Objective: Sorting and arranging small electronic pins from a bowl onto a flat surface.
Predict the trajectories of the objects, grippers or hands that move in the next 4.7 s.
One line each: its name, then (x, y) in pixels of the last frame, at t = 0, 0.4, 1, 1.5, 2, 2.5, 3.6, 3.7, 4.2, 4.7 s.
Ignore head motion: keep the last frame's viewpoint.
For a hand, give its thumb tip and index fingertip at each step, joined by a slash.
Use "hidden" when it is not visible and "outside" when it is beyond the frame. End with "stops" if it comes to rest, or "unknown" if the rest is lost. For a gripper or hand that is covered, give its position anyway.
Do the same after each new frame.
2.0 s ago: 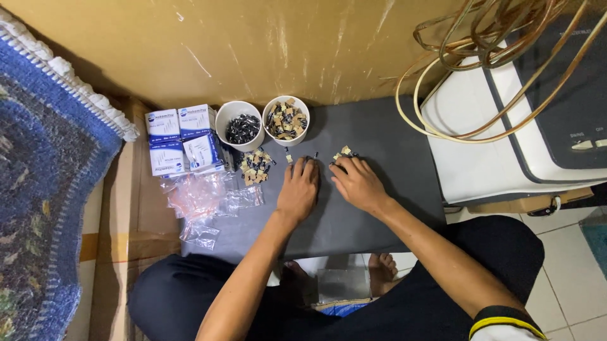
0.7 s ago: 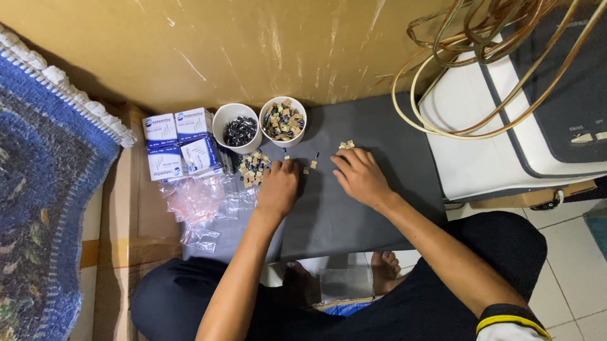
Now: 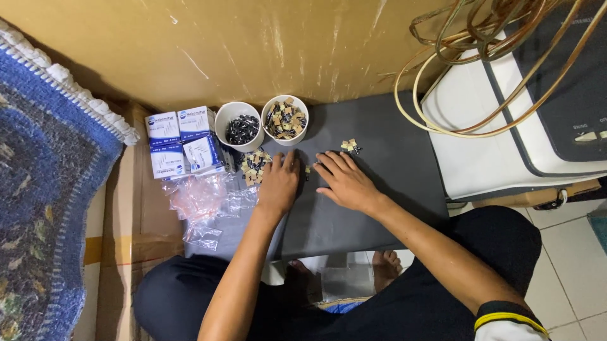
small bunch of tan-tabbed black pins: hidden hidden (313, 169) (316, 170) (316, 168) hidden (328, 155) stops
left hand: (291, 176)/(297, 161) (293, 176)/(297, 168) (298, 179)/(299, 174) (302, 184)/(299, 170) (305, 189)/(310, 171) (297, 188)/(302, 174) (318, 183)/(329, 164) stops
right hand: (317, 189)/(316, 167) (331, 179)/(321, 173) (322, 172)/(321, 166) (339, 179)/(339, 151) (319, 194)/(319, 164) (310, 197)/(309, 170) (342, 167)/(346, 143) (342, 169)/(345, 145) (336, 170)/(334, 163) (337, 166)/(334, 160)

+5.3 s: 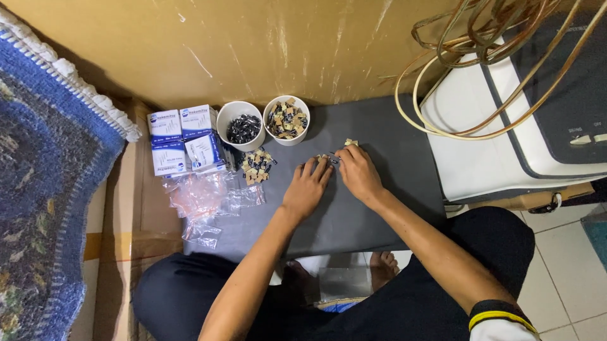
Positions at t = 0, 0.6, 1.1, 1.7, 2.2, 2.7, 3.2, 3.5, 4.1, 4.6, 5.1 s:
small bunch of tan-tabbed black pins: (329, 158) (327, 159) (325, 159) (324, 157) (324, 157) (326, 157) (327, 157) (327, 157) (330, 145) (335, 142) (335, 146)
left hand: (322, 182)/(331, 168) (318, 184)/(328, 166) (315, 185)/(325, 165) (316, 183)/(324, 164) (316, 186)/(325, 165) (316, 186)/(328, 166) (315, 184)/(328, 167) (315, 184)/(327, 167) (299, 191)/(295, 167) (287, 199)/(284, 165) (310, 199)/(312, 170)
right hand: (343, 161)/(337, 156) (338, 165)/(333, 159) (345, 165)/(346, 149) (334, 177)/(332, 165) (336, 176)/(333, 162) (346, 168)/(347, 150) (350, 165)/(353, 146) (353, 167)/(356, 146) (324, 182)/(326, 156) (321, 181)/(323, 155) (319, 185)/(319, 160)

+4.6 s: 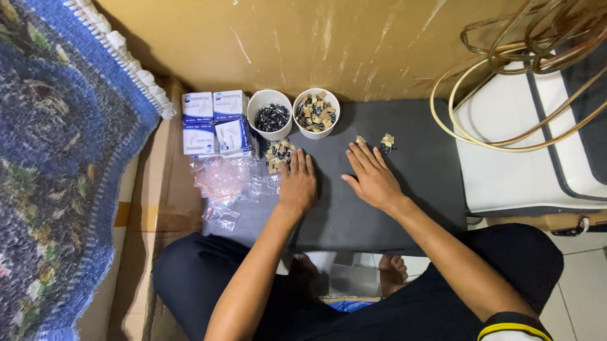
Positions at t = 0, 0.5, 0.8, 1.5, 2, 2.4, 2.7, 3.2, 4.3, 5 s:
left hand: (307, 191)/(307, 158) (329, 194)/(334, 166) (304, 184)/(301, 157) (289, 182)/(283, 157) (285, 193)/(284, 163) (281, 188)/(284, 162) (286, 188)/(285, 161) (296, 187)/(291, 157) (290, 193)/(288, 158) (290, 191)/(287, 157)
right hand: (343, 177)/(348, 152) (340, 182)/(343, 156) (328, 171)/(328, 160) (310, 163)/(308, 155) (291, 147)/(294, 146) (295, 149)/(297, 146) (300, 149)/(303, 147) (337, 157)/(337, 155) (294, 153)/(298, 149) (332, 148)/(329, 147)

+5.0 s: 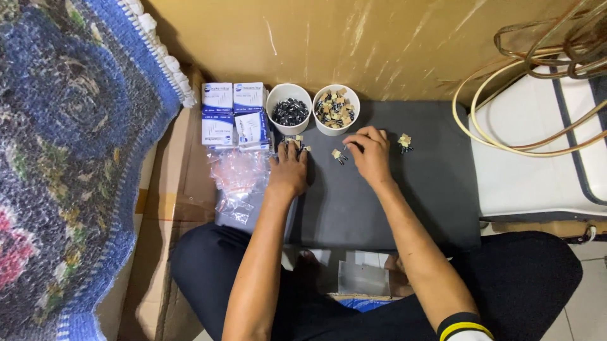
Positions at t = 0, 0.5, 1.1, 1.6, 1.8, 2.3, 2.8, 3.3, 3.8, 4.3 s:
small bunch of tan-tabbed black pins: (339, 155) (336, 156) hidden hidden hidden hidden hidden (338, 154) (346, 163) (353, 172)
left hand: (305, 187)/(302, 153) (303, 188)/(302, 154) (303, 189)/(301, 152) (303, 190)/(298, 155) (304, 191)/(300, 154) (304, 187)/(292, 154) (304, 188)/(297, 163) (320, 182)/(319, 154) (326, 185)/(327, 159) (340, 192)/(347, 170)
right hand: (350, 146)/(347, 144) (339, 150)/(331, 147) (326, 162)/(310, 152) (319, 156)/(318, 153) (318, 157)/(318, 154) (310, 152)/(306, 151) (316, 150)/(311, 146) (340, 157)/(340, 142) (354, 181)/(341, 171) (360, 191)/(355, 170)

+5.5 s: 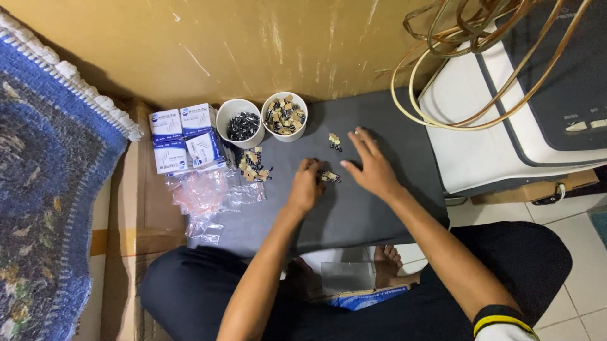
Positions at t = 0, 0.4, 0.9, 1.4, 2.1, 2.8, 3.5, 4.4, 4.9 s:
small bunch of tan-tabbed black pins: (329, 176) (339, 166) (343, 166) hidden hidden hidden hidden hidden hidden
pile of tan-tabbed black pins: hidden hidden hidden (343, 154) (332, 151) (329, 138) (332, 147) stops
left hand: (324, 183)/(324, 167) (337, 165)/(330, 134) (340, 175)/(330, 147) (336, 168)/(335, 143) (324, 167)/(324, 142) (289, 187)/(292, 178) (261, 209)/(253, 196) (278, 182)/(286, 175) (308, 193)/(309, 186)
right hand: (344, 164)/(347, 138) (342, 162)/(342, 132) (345, 177)/(355, 143) (349, 171)/(350, 141) (336, 166)/(334, 137) (318, 160)/(316, 149) (273, 174)/(265, 172) (333, 181)/(328, 173) (318, 192)/(316, 187)

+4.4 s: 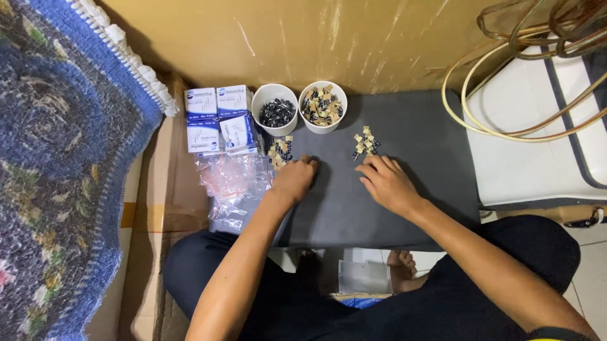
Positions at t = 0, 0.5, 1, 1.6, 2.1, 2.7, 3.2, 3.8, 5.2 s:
pile of tan-tabbed black pins: (365, 143) (365, 143) (365, 143) (365, 143) (365, 143) (366, 145) (351, 148) stops
black pin with tan tab: hidden (340, 185) (357, 183) (346, 189) stops
black pin with tan tab: hidden hidden hidden (325, 185) (335, 178) stops
left hand: (306, 174)/(313, 167) (335, 189)/(336, 181) (321, 182)/(322, 174) (315, 185)/(315, 182) (325, 179)/(322, 174) (325, 188)/(330, 175) (323, 192)/(330, 174) (323, 185)/(329, 171) (331, 190)/(336, 181)
right hand: (364, 180)/(360, 171) (347, 189)/(344, 184) (357, 187)/(355, 184) (356, 192)/(352, 185) (350, 190)/(345, 175) (369, 166)/(373, 142) (345, 157)/(347, 134) (369, 159)/(370, 144) (349, 187)/(342, 173)

